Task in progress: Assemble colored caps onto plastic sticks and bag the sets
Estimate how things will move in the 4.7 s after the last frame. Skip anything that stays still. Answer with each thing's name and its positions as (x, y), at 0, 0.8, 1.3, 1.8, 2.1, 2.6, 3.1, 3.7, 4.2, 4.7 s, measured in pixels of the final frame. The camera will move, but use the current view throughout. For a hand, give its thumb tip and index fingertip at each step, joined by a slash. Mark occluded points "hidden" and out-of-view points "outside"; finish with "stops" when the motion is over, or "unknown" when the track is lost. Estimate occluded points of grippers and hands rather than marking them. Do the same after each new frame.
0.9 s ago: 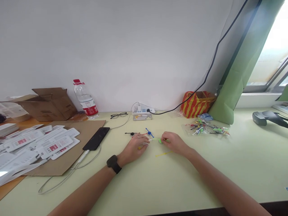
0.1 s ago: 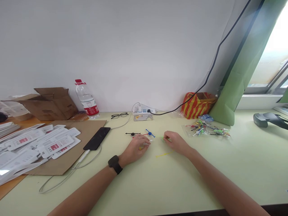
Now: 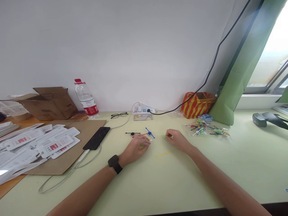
yellow plastic stick: (164, 154) (164, 154) (164, 154) (164, 154) (164, 154) (162, 155) (157, 146) (154, 145) (152, 144) (149, 143)
yellow cap: (140, 148) (140, 148) (140, 148) (140, 148) (140, 148) (139, 148) hidden hidden (151, 143) (149, 143)
left hand: (148, 146)/(151, 145) (148, 145)/(151, 145) (148, 146)/(151, 146) (147, 145)/(151, 143) (143, 138)/(141, 142) (146, 148)/(139, 150) (149, 142)/(145, 149) (152, 141)/(157, 140) (154, 147)/(158, 140) (153, 145)/(155, 143)
right hand: (168, 138)/(168, 140) (165, 138)/(167, 140) (172, 127)/(174, 133) (171, 126)/(178, 137) (167, 141)/(171, 146) (167, 154)/(165, 157) (161, 147)/(162, 149) (155, 144)/(152, 146) (157, 145)/(154, 145) (156, 145)/(155, 147)

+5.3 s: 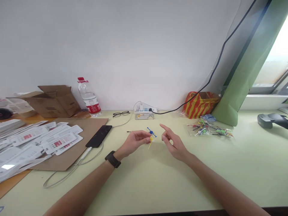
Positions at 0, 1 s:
yellow plastic stick: (151, 141) (141, 131)
yellow cap: (151, 139) (142, 131)
left hand: (151, 140)/(152, 137) (142, 130)/(142, 129)
right hand: (163, 138)/(160, 126) (160, 138)/(164, 154)

